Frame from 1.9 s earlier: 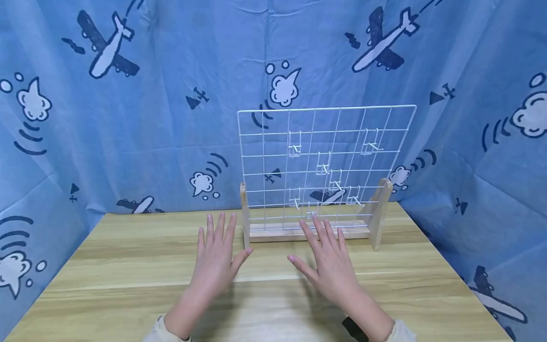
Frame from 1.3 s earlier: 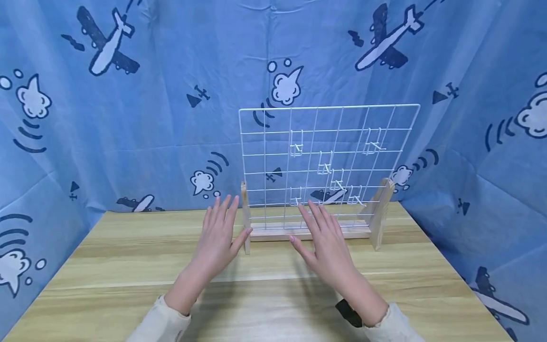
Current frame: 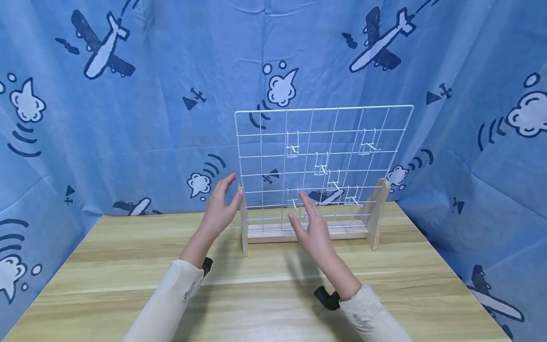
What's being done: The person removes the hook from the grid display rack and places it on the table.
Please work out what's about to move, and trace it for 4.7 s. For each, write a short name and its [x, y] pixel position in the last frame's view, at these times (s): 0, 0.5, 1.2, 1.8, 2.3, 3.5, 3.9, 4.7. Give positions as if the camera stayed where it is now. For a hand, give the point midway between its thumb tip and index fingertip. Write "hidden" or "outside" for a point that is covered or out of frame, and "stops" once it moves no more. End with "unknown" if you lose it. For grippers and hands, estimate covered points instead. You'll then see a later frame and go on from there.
white metal hook: [293, 202] [293, 202] [293, 202] [292, 201] [291, 199] [297, 198] [306, 202] [321, 206]
right hand: [304, 202] [301, 203] [301, 202] [301, 202] [300, 200] [307, 199] [317, 204] [334, 211]

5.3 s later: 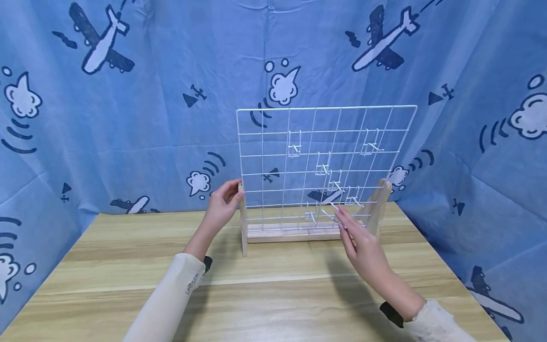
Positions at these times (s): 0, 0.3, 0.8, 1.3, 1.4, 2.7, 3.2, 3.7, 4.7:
white metal hook: [334, 214] [340, 219] [349, 226] [350, 233] [350, 235] [351, 245] [351, 246] [351, 247] [356, 254]
right hand: [347, 220] [352, 224] [360, 232] [361, 241] [361, 243] [362, 252] [362, 253] [359, 256] [359, 265]

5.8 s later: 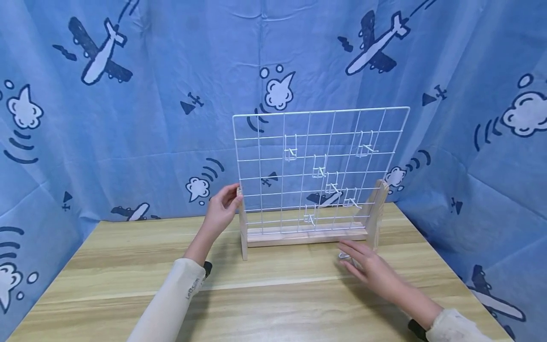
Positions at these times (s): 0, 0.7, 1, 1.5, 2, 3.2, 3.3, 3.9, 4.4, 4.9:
white metal hook: [309, 219] [309, 219] [309, 219] [309, 219] [309, 218] [309, 214] [309, 214] [314, 220] [322, 221] [329, 225]
right hand: [347, 253] [326, 233] [325, 227] [321, 220] [319, 219] [320, 215] [320, 215] [325, 221] [335, 222] [341, 227]

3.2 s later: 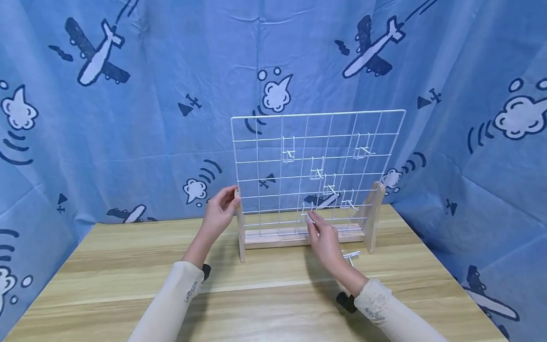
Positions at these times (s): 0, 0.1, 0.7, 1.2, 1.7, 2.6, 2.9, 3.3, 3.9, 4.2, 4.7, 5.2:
white metal hook: [307, 216] [307, 215] [311, 222] [319, 223] [326, 226] [324, 243] [323, 248] [321, 251] [322, 252] [321, 254] [319, 258] [321, 260]
right hand: [318, 216] [318, 216] [322, 223] [332, 224] [338, 228] [333, 246] [332, 252] [332, 254] [332, 259] [330, 263] [326, 269] [326, 271]

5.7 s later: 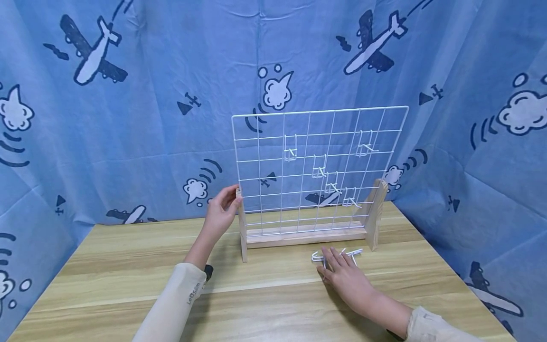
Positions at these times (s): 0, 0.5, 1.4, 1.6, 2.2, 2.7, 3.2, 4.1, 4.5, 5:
white metal hook: [350, 200] [350, 200] [350, 200] [350, 200] [350, 200] [350, 200] [351, 196] [347, 202] [341, 206] [334, 212]
right hand: [331, 273] [334, 263] [365, 207] [365, 206] [362, 203] [360, 201] [363, 198] [360, 204] [354, 209] [348, 216]

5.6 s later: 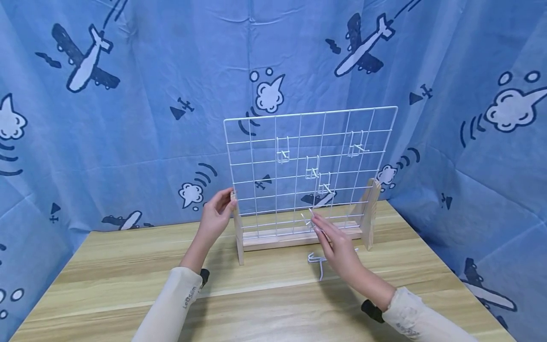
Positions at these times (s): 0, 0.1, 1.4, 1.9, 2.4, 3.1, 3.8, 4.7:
white metal hook: [310, 220] [307, 222] [295, 243] [293, 250] [292, 255] [293, 258] [292, 261] [292, 264]
right hand: [323, 225] [320, 228] [307, 250] [305, 253] [306, 256] [304, 261] [300, 272] [298, 277]

